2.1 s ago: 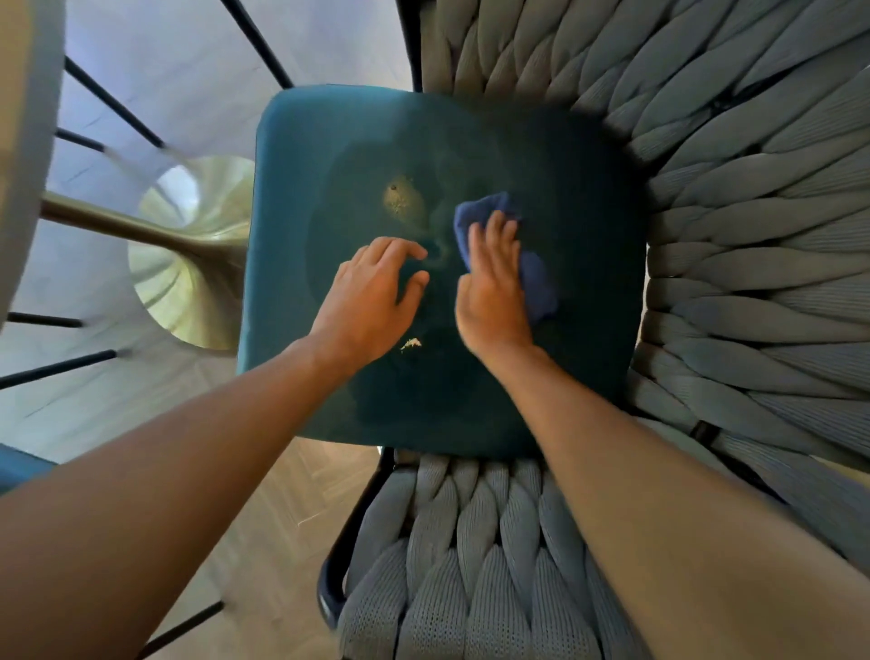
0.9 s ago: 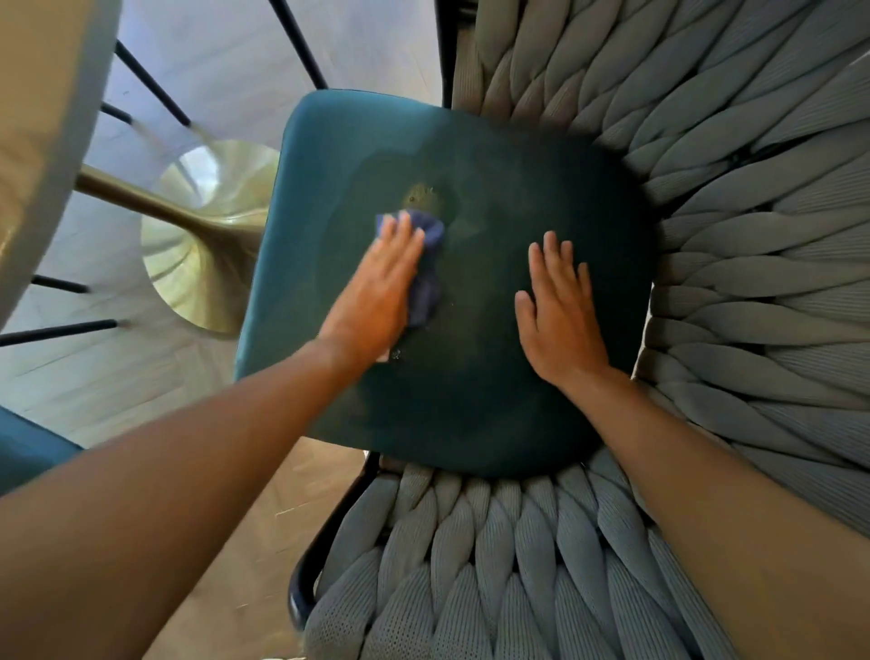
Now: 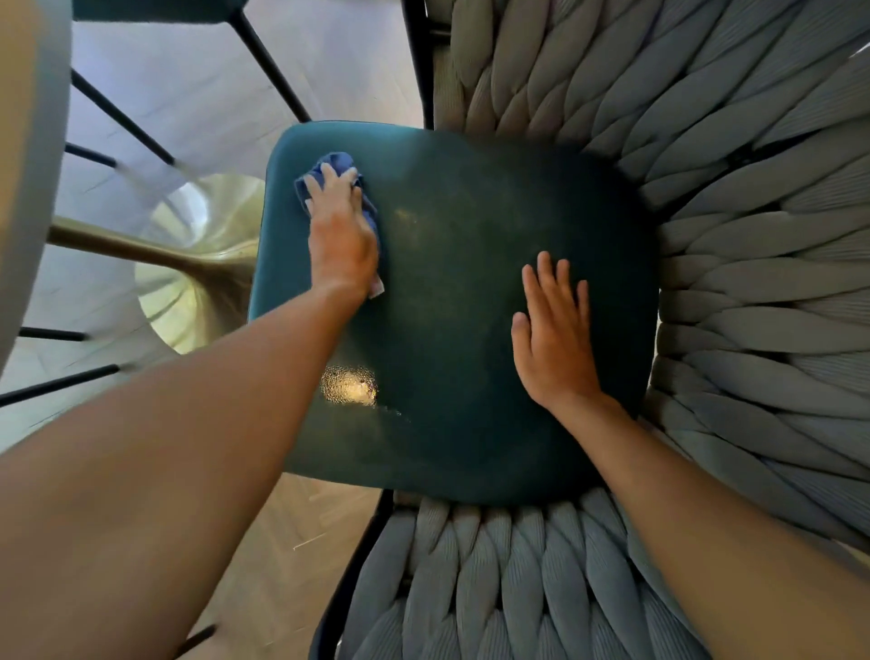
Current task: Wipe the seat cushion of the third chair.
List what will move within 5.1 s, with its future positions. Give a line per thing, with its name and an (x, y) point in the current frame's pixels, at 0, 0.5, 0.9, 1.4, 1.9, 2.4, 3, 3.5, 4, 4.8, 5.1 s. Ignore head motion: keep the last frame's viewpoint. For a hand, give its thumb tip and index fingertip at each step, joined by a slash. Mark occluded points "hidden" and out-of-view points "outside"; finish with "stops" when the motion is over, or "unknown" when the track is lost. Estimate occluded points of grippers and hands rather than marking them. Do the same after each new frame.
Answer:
blue cleaning rag: (340, 211) (494, 250) (514, 203) (595, 350) (507, 380) (419, 397) (404, 411) (395, 446) (467, 385) (574, 535) (683, 659)
left hand: (351, 194)/(353, 171) (492, 281)/(510, 254) (544, 211)/(552, 179) (598, 399)/(610, 359) (399, 346)/(398, 317) (358, 381)/(354, 349) (280, 404)/(276, 371) (286, 402)/(283, 368) (366, 392)/(363, 355) (414, 486)/(426, 421) outside/(582, 642)
right hand: (524, 310)/(531, 267) (575, 320)/(591, 283) (612, 319)/(597, 288) (664, 325)/(658, 298) (512, 381)/(554, 338) (439, 394)/(421, 344) (411, 398)/(381, 366) (383, 500)/(358, 474) (459, 422)/(458, 380) (611, 501)/(565, 476) (815, 624)/(759, 584)

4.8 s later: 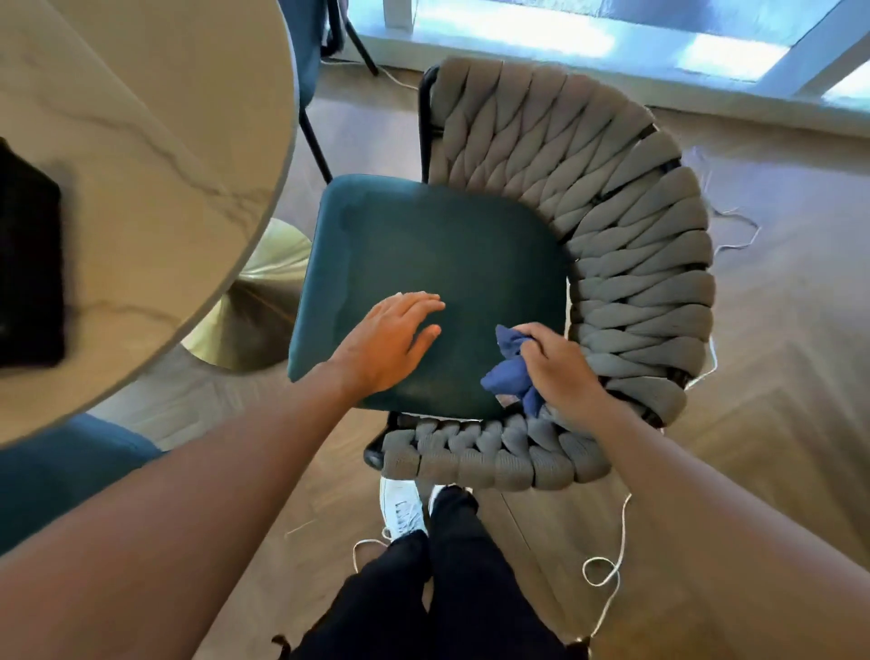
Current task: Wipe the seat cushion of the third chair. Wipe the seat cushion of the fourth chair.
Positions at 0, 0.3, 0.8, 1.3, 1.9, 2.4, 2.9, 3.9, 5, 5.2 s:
blue cleaning rag: (514, 370) (552, 365) (670, 288) (772, 127) outside outside outside outside outside outside
left hand: (433, 328)/(438, 303) (514, 366)/(508, 330) (659, 267)/(650, 261) (776, 60)/(753, 78) outside outside outside outside outside outside
right hand: (530, 345)/(508, 340) (590, 330)/(574, 323) (699, 241)/(666, 248) (812, 158)/(796, 127) outside outside outside outside outside outside

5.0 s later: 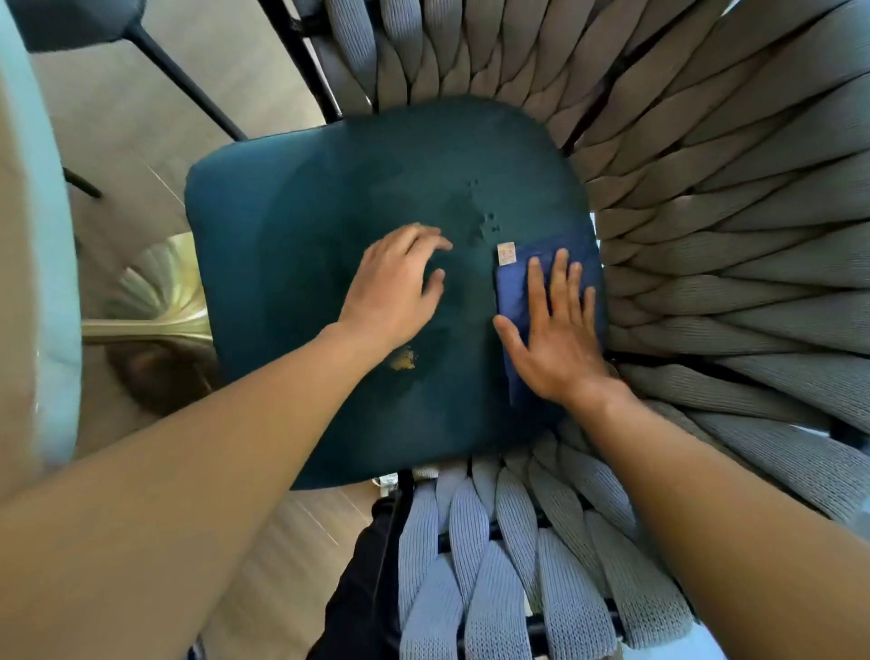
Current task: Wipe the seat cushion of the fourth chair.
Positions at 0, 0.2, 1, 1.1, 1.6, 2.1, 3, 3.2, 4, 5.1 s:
blue cleaning rag: (544, 297) (538, 295) (505, 324) (543, 268) (469, 225) (478, 251) (450, 232) (382, 209) (420, 300) (509, 332)
left hand: (436, 273)/(443, 246) (411, 275)/(416, 255) (388, 293)/(395, 272) (389, 286)/(394, 265) (384, 270)/(388, 248) (371, 264)/(372, 241) (321, 304)/(317, 283) (320, 323)/(317, 302) (304, 357)/(302, 338) (378, 356)/(384, 338)
right hand: (504, 317)/(537, 262) (514, 308)/(530, 268) (523, 289)/(498, 270) (576, 238)/(557, 213) (450, 258)/(440, 225) (503, 209)/(476, 198) (478, 182)/(463, 204) (402, 230)/(392, 205) (437, 330)/(427, 296) (489, 380)/(515, 331)

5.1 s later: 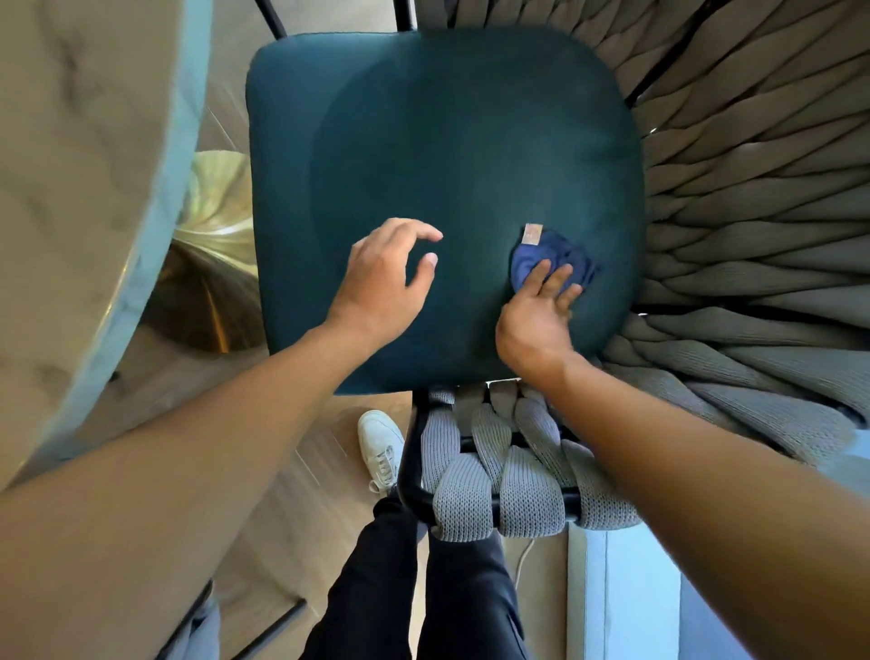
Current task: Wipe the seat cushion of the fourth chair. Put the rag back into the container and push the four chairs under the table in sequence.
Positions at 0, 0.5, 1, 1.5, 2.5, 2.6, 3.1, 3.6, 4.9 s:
blue cleaning rag: (548, 265) (435, 267) (311, 216) (412, 207) (425, 130) (431, 143) (521, 274) (360, 362) hidden
left hand: (428, 255)/(435, 239) (435, 271)/(406, 229) (310, 221)/(278, 195) (382, 193)/(364, 170) (435, 139)/(429, 74) (442, 159)/(446, 95) (509, 258)/(523, 238) (394, 375)/(351, 291) unknown
right hand: (521, 310)/(553, 267) (531, 241)/(527, 214) (495, 248)/(497, 201) (523, 208)/(523, 170) (582, 195)/(579, 163) (590, 197)/(587, 165) (590, 224)/(579, 195) (383, 369)/(360, 321) unknown

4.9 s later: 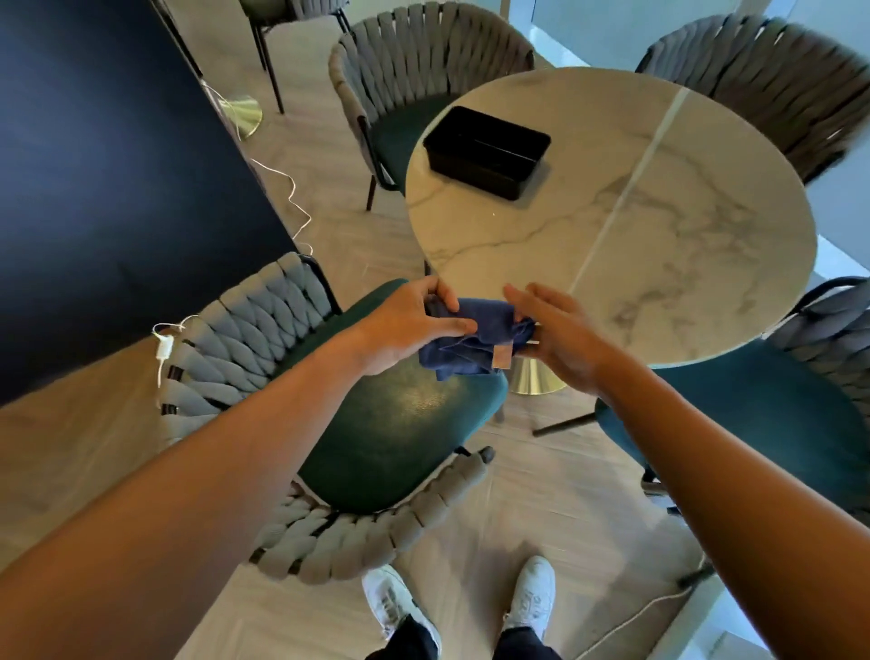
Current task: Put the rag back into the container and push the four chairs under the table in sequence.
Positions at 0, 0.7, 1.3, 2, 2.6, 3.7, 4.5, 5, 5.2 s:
blue cleaning rag: (473, 337) (441, 256) (498, 126) (489, 151) stops
teal chair with gray woven back: (775, 415) (775, 415) (775, 415) (775, 415) (775, 415) (775, 415) (786, 448) (771, 442) (759, 428)
left hand: (473, 330)/(454, 313) (421, 236)/(415, 213) (483, 118)/(473, 95) (474, 156)/(483, 149) (489, 139)/(492, 135) (690, 384)/(698, 386) (848, 627)/(868, 589) (821, 575)/(850, 578) (787, 549)/(830, 562)
right hand: (503, 299)/(522, 316) (461, 250)/(459, 225) (521, 137)/(520, 116) (505, 161)/(495, 159) (516, 145)/(505, 148) (758, 415)/(742, 404) outside outside outside

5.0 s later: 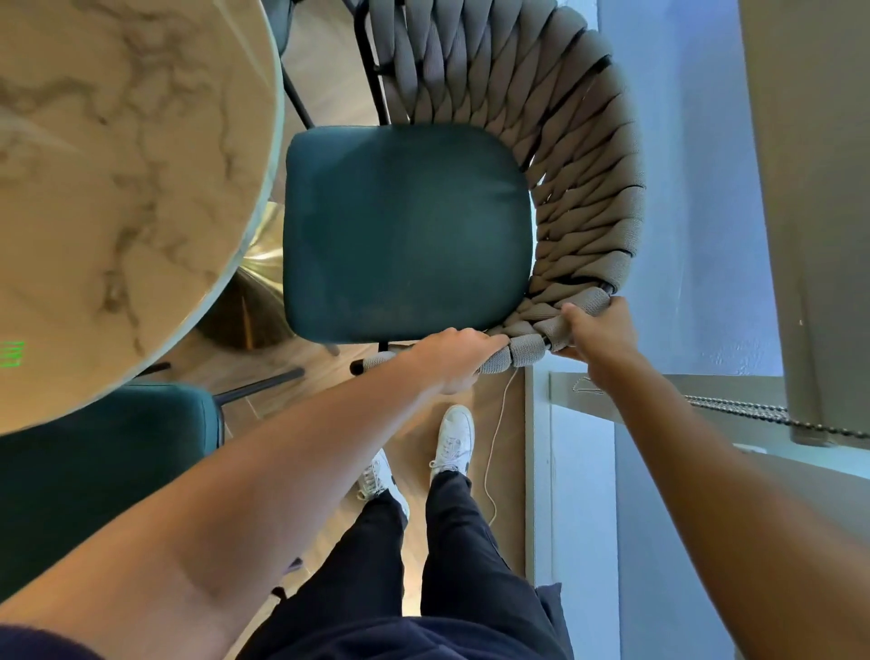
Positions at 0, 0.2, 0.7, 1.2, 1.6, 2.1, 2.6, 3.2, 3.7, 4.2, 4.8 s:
teal chair with gray woven back: (88, 483) (88, 483) (88, 483) (88, 483) (88, 483) (88, 483) (88, 483) (88, 483) (88, 483) (99, 547) (102, 509)
teal chair with gray woven back: (459, 220) (443, 216) (431, 213) (428, 209) (425, 210) (426, 231) stops
left hand: (472, 367)/(497, 344) (440, 369)/(476, 346) (444, 376)/(463, 336) (445, 364)/(454, 332) (444, 372)/(451, 333) (320, 418)/(324, 393) outside outside outside outside outside
right hand: (564, 306)/(586, 308) (540, 318)/(563, 317) (529, 303)/(552, 311) (530, 292)/(546, 293) (517, 308)/(544, 307) (384, 437)/(395, 438) outside outside outside outside outside

